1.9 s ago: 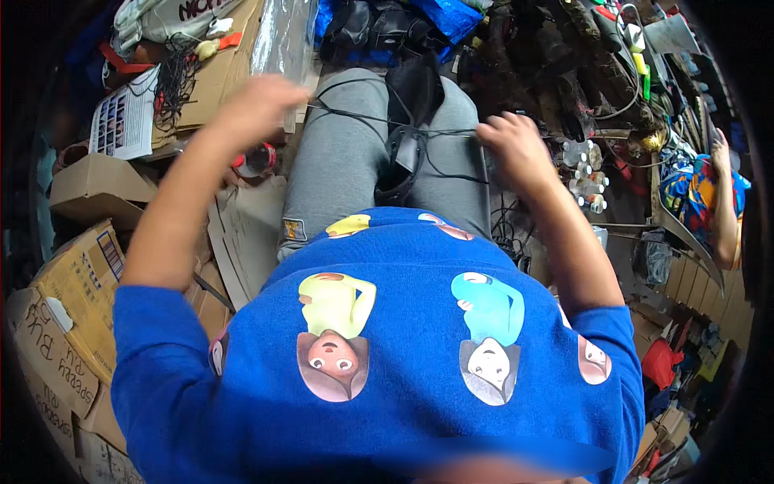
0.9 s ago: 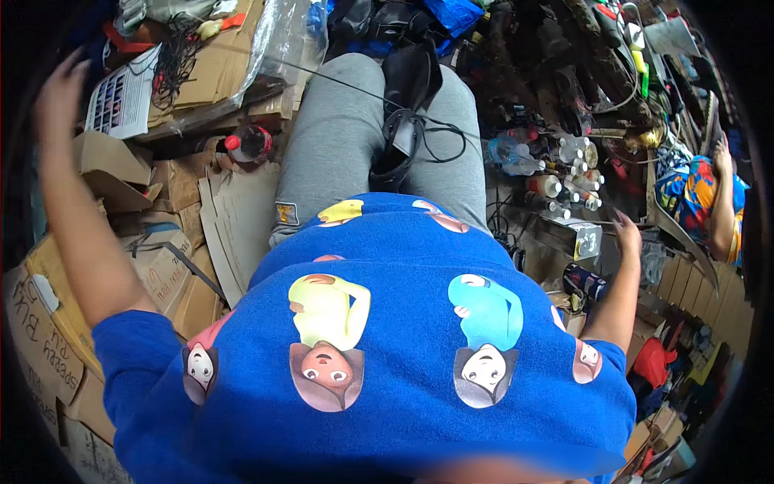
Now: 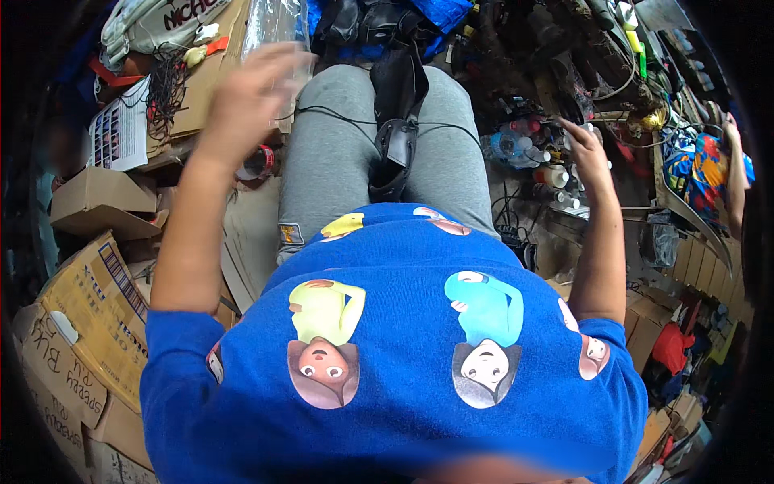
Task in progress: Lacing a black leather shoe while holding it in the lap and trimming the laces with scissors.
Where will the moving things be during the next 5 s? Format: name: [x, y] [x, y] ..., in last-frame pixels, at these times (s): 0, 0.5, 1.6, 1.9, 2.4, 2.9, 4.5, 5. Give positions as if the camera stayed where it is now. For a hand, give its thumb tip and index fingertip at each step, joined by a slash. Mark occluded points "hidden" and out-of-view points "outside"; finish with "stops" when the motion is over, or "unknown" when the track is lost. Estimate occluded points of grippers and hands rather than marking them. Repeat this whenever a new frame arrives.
black lace cord: [435, 126] [435, 126] [433, 127] [433, 127] [430, 125] [426, 128] [436, 143] [438, 116]
metal needle: hidden [438, 104] [428, 113] [428, 120] [422, 122] [424, 127] hidden hidden
left hand: [286, 89]/[302, 62] [401, 113]/[415, 94] [407, 116]/[409, 100] [404, 118]/[398, 109] [411, 109]/[402, 105] [406, 113]/[417, 113] [395, 113]/[403, 103] [312, 66]/[301, 87]
right hand: [564, 132]/[559, 121] [450, 111]/[449, 102] [447, 124]/[442, 110] [446, 125]/[439, 114] [440, 127]/[433, 116] [440, 135]/[433, 126] [455, 127]/[461, 111] [532, 87]/[513, 89]

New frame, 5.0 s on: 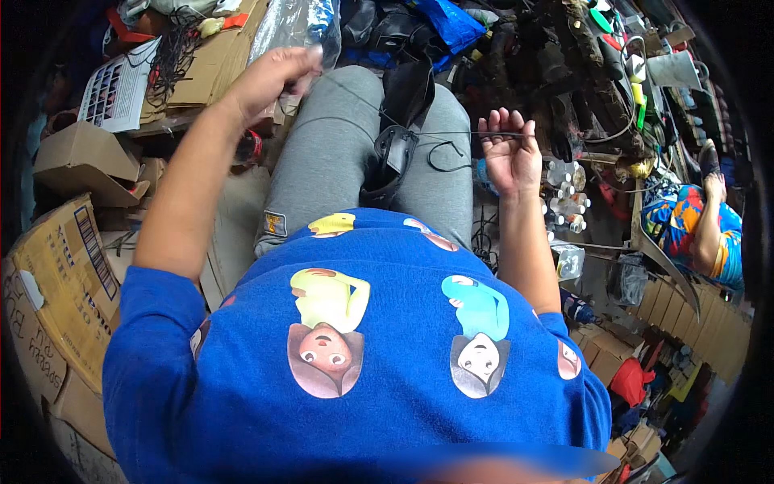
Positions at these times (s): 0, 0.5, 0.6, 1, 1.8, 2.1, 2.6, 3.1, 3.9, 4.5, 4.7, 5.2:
black lace cord: [438, 134] [452, 160] [453, 160] [353, 119] [431, 147] [434, 144] [441, 150] [434, 145] [425, 133] stops
metal needle: hidden [435, 142] [435, 142] [434, 141] [432, 139] [430, 141] [428, 138] [426, 134] stops
left hand: [328, 61]/[313, 80] [301, 44]/[302, 68] [288, 47]/[295, 66] [404, 102]/[406, 78] [426, 120]/[433, 98] [433, 125]/[435, 109] [428, 129]/[410, 115] [415, 123]/[418, 118] [415, 120]/[422, 116] [412, 117]/[424, 116] [414, 117]/[425, 117] [405, 124]/[425, 118]
right hand: [531, 121]/[513, 120] [522, 177]/[514, 184] [502, 200]/[504, 179] [426, 116]/[445, 86] [441, 150]/[456, 142] [451, 150]/[459, 144] [472, 161]/[474, 156] [458, 153]/[445, 137] [451, 140]/[436, 127] stops

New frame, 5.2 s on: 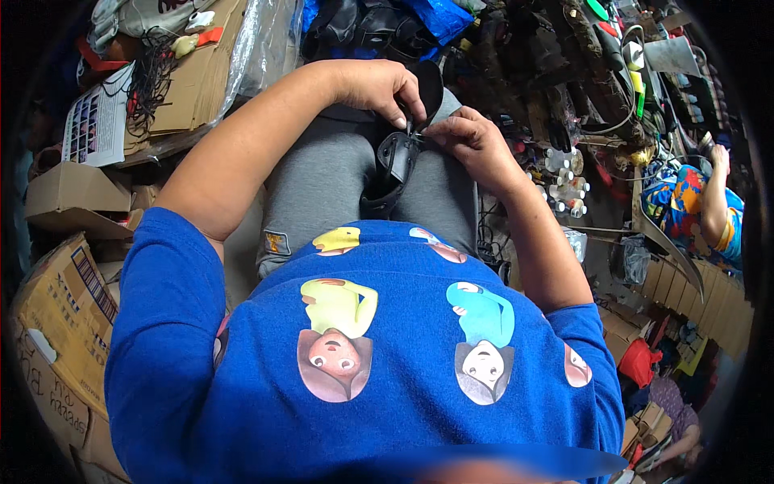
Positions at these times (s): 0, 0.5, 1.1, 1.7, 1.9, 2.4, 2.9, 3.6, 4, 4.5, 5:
black lace cord: [420, 139] [418, 138] [418, 136] [358, 108] [375, 119] [424, 147] [390, 123] [421, 145] [419, 140] [417, 141] [410, 137]
left hand: [398, 130]/[419, 121] [400, 130]/[418, 121] [404, 128]/[420, 120] [298, 80]/[306, 71] [330, 126]/[344, 116] [373, 131]/[390, 127] [363, 131]/[377, 123] [374, 131]/[392, 128] [382, 128]/[396, 125] [381, 134]/[392, 124] [391, 133]/[389, 125]
right hand: [447, 145]/[429, 132] [439, 143]/[430, 136] [437, 147]/[428, 138] [437, 150]/[423, 138] [440, 156]/[425, 141] [454, 147]/[427, 136] [445, 159]/[423, 145] [458, 148]/[427, 135] [446, 144]/[421, 133] [436, 149]/[417, 129] [426, 138]/[431, 132]

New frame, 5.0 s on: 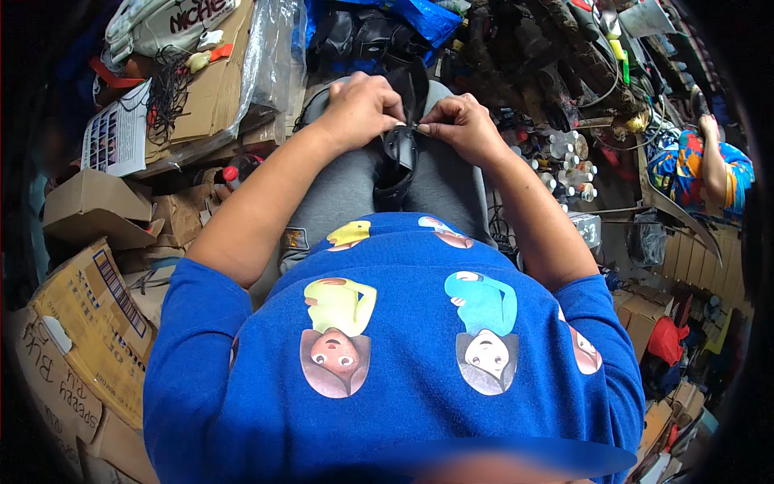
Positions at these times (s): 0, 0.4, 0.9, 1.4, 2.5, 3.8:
black lace cord: [414, 128] [433, 136] [440, 139] [424, 126] [422, 130] [432, 127]
left hand: [395, 126]/[393, 120] [385, 123]/[390, 118] [384, 120]/[391, 116] [261, 123]/[270, 115] [319, 135]/[337, 100] [404, 117]/[410, 96]
right hand: [428, 128]/[432, 122] [455, 145]/[460, 142] [449, 121]/[449, 114] [523, 125]/[521, 124] [495, 158]/[492, 128] [443, 121]/[438, 113]

